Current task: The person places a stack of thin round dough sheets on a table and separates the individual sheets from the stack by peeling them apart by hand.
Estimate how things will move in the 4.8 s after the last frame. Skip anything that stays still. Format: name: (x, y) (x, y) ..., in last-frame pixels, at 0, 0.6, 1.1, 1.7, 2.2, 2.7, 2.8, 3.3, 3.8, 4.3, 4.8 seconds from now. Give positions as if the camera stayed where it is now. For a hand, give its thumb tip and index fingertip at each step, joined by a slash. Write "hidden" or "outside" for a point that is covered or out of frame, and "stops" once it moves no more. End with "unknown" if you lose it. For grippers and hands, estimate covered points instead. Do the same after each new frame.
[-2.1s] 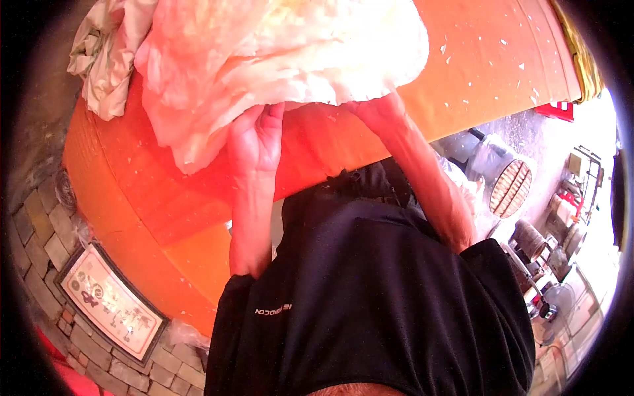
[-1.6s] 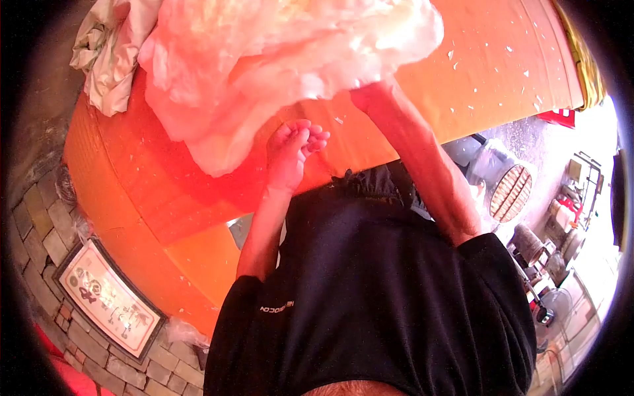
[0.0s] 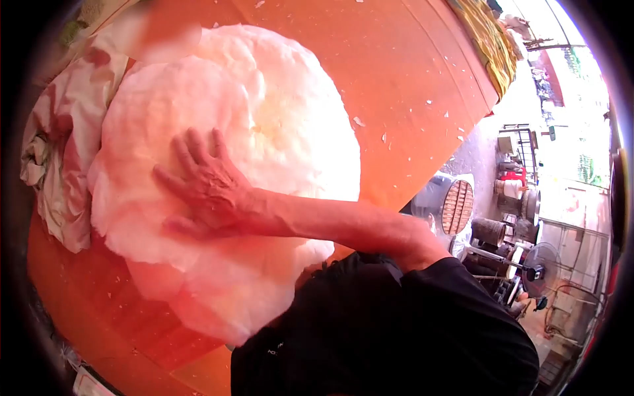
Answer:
stack of thin round dough sheets: (228, 168) (320, 286) (459, 99) stops
thin round dough sheet: hidden hidden (504, 105) (500, 111) (519, 85) hidden hidden hidden hidden hidden hidden
thin round dough sheet: hidden hidden hidden hidden hidden (480, 97) (480, 96) (480, 97) (491, 85) hidden hidden
left hand: (230, 246)/(230, 238) (475, 145)/(441, 88) (470, 132)/(463, 112) (431, 172)/(427, 167) (455, 126)/(447, 119) (463, 118)/(460, 118) (466, 116)/(465, 116) (474, 110)/(471, 110) (461, 119)/(457, 120) (467, 126)/(465, 128) (480, 125)/(481, 123)
right hand: (175, 227)/(163, 165) (603, 170)/(512, 8) (498, 136)/(484, 127) (472, 139)/(476, 128) (520, 101)/(520, 99) (486, 128)/(484, 125) (481, 130)/(478, 126) (478, 132)/(477, 123) (500, 104)/(497, 103) (485, 128)/(482, 125) (484, 135)/(485, 123)

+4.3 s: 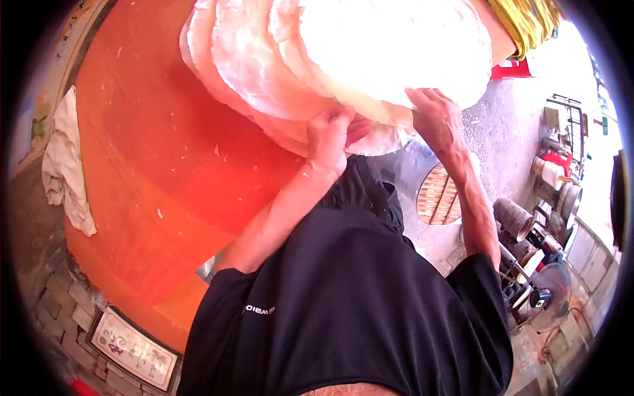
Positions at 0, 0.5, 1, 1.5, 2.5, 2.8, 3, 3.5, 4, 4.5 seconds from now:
thin round dough sheet: (391, 45) (395, 54) (520, 54) hidden hidden hidden hidden hidden hidden hidden
left hand: (352, 109)/(355, 111) (374, 106)/(381, 102) (323, 108)/(324, 103) (332, 96)/(329, 94) (319, 79)/(331, 83) (314, 74)/(333, 83) (316, 73)/(336, 76) (310, 90)/(313, 88) (321, 75)/(327, 76) (311, 67)/(323, 59)
right hand: (417, 105)/(410, 98) (405, 120)/(407, 97) (527, 59)/(536, 51) (402, 89)/(396, 84) (377, 86)/(374, 82) (349, 97)/(357, 74) (376, 77)/(376, 71) (391, 74)/(385, 68) (370, 78)/(361, 71) (403, 60)/(397, 56)

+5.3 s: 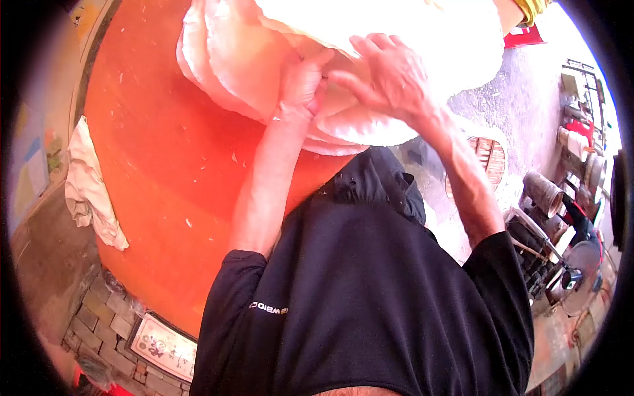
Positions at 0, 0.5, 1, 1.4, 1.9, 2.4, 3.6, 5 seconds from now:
thin round dough sheet: (381, 25) (547, 16) hidden hidden hidden hidden hidden hidden
thin round dough sheet: hidden hidden (364, 36) (353, 43) (387, 21) hidden hidden hidden
left hand: (330, 50)/(321, 35) (302, 44)/(309, 41) (289, 72)/(316, 65) (275, 71)/(315, 61) (309, 93)/(308, 86) (310, 96)/(308, 94) (279, 118)/(285, 115) (276, 82)/(303, 71)

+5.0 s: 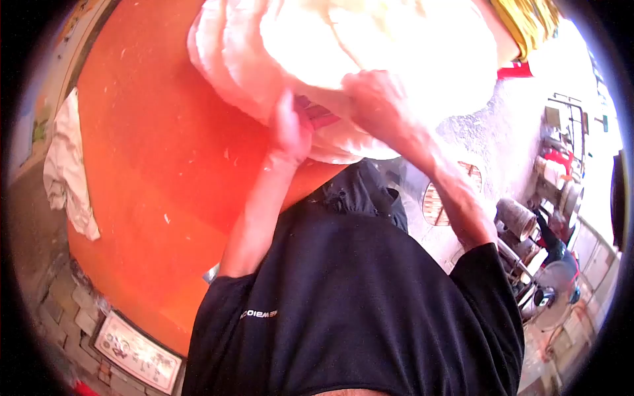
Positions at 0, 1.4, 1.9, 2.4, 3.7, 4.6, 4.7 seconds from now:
small oval dough sheet: hidden (145, 67) (295, 63) (292, 67) (182, 173) stops
thin round dough sheet: hidden hidden hidden hidden (297, 38) (372, 48) (371, 47)
left hand: (291, 82)/(317, 77) (186, 107)/(214, 71) (214, 107)/(222, 96) (214, 100)/(209, 98) (191, 186)/(179, 183) (373, 105)/(378, 108) (373, 103)/(381, 104)
right hand: (347, 103)/(342, 94) (342, 51)/(341, 37) (372, 24)/(369, 26) (363, 14)/(362, 12) (362, 75)/(356, 71) (418, 97)/(413, 91) (412, 107)/(410, 92)

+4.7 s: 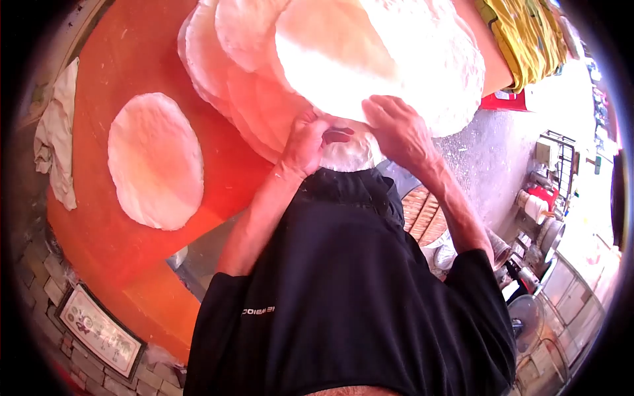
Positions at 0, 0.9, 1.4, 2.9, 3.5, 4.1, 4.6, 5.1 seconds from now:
thin round dough sheet: (339, 57) outside hidden hidden hidden hidden hidden hidden
thin round dough sheet: hidden hidden hidden (280, 24) (339, 23) (346, 33) (343, 60) (325, 88)
left hand: (334, 114)/(341, 115) (295, 65)/(303, 66) (316, 53)/(322, 62) (232, 64)/(255, 54) (311, 79)/(320, 84) (338, 71)/(343, 77) (270, 138)/(275, 134) (300, 146)/(313, 149)
right hand: (373, 121)/(372, 106) (435, 7)/(445, 11) outside (298, 71)/(293, 59) (383, 47)/(372, 44) (367, 79)/(370, 59) (370, 117)/(364, 114) (345, 159)/(341, 142)

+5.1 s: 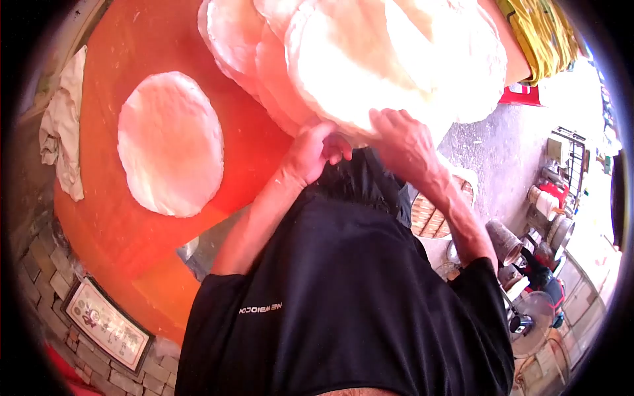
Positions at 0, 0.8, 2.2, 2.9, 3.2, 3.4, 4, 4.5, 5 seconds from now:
thin round dough sheet: (362, 64) outside hidden hidden hidden hidden hidden hidden hidden
left hand: (335, 123)/(348, 127) (318, 74)/(320, 71) (311, 22)/(319, 23) (320, 42)/(326, 44) (333, 38)/(339, 41) (334, 45)/(341, 51) (300, 56)/(299, 54) (319, 43)/(320, 49) (322, 41)/(328, 44)
right hand: (381, 137)/(377, 120) (501, 16)/(504, 20) (362, 7)/(360, 6) (393, 10)/(386, 6) (359, 31)/(358, 25) (354, 47)/(347, 33) outside unknown

